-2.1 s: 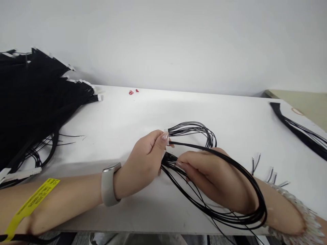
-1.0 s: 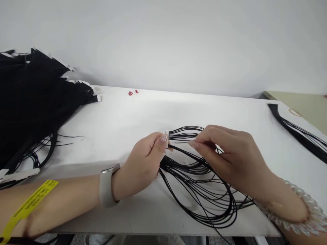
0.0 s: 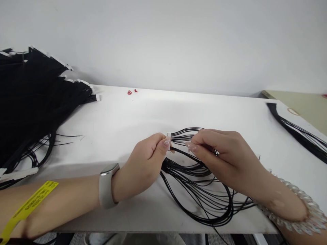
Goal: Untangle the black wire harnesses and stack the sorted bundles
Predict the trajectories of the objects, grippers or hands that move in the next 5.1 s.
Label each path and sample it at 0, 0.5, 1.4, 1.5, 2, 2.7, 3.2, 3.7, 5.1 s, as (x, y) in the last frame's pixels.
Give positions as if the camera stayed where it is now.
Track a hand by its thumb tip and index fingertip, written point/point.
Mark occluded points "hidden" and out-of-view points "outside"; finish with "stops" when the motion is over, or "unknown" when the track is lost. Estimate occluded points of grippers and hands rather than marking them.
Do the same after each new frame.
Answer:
black wire harness with white connectors: (194, 171) (195, 172) (196, 179) (197, 179) (198, 172) (196, 162) (197, 164) (196, 165) (198, 171)
left hand: (170, 138)/(161, 155) (171, 138)/(162, 155) (174, 144)/(162, 159) (174, 145)/(163, 160) (168, 134)/(164, 151) (161, 135)/(160, 152) (163, 140)/(160, 156) (164, 136)/(162, 152) (167, 136)/(163, 154)
right hand: (193, 149)/(200, 156) (193, 145)/(201, 155) (190, 152)/(192, 157) (190, 152)/(192, 158) (193, 151)/(207, 133) (189, 168)/(203, 182) (179, 170)/(189, 185) (183, 170)/(187, 179) unknown

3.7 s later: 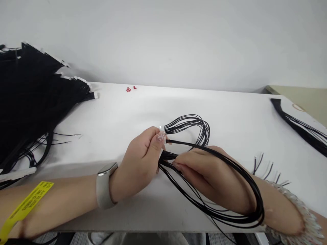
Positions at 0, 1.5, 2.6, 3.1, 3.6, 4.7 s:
black wire harness with white connectors: (197, 162) (199, 168) (196, 183) (201, 154) (199, 162) (198, 168)
left hand: (164, 133)/(162, 150) (166, 133)/(162, 152) (176, 141)/(173, 161) (157, 128)/(160, 142) (165, 132)/(166, 147) (170, 135)/(164, 153)

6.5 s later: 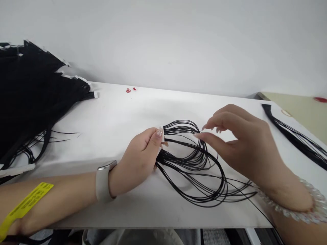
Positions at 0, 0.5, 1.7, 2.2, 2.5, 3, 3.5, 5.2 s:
black wire harness with white connectors: (190, 162) (190, 164) (194, 156) (194, 159) (195, 159) (196, 175) (197, 174) (195, 162)
right hand: (200, 137)/(208, 133) (202, 152)/(208, 135) (177, 165)/(184, 184) unknown

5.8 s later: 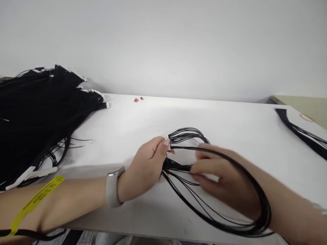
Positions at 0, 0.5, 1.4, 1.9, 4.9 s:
black wire harness with white connectors: (199, 171) (200, 178) (197, 181) (199, 184) hidden
left hand: (170, 141)/(171, 155) (171, 142)/(168, 158) (173, 145)/(166, 162) (174, 148)/(166, 164) unknown
right hand: (203, 172)/(207, 182) (270, 113)/(273, 86) (195, 154)/(194, 161) (191, 155)/(200, 167) unknown

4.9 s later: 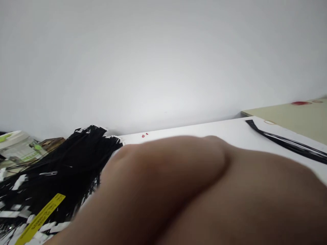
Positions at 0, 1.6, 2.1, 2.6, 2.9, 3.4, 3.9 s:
black wire harness with white connectors: hidden (196, 167) (197, 170) (199, 172) stops

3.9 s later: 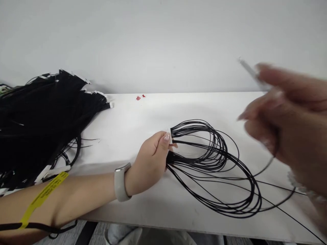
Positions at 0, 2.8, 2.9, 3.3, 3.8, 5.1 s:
black wire harness with white connectors: (207, 165) (209, 181) (208, 177) (203, 162) (206, 161) (208, 166)
left hand: (169, 133)/(171, 149) (173, 138)/(174, 156) (171, 136)/(171, 153) (164, 130)/(166, 146) (169, 132)/(168, 149) (172, 134)/(173, 150)

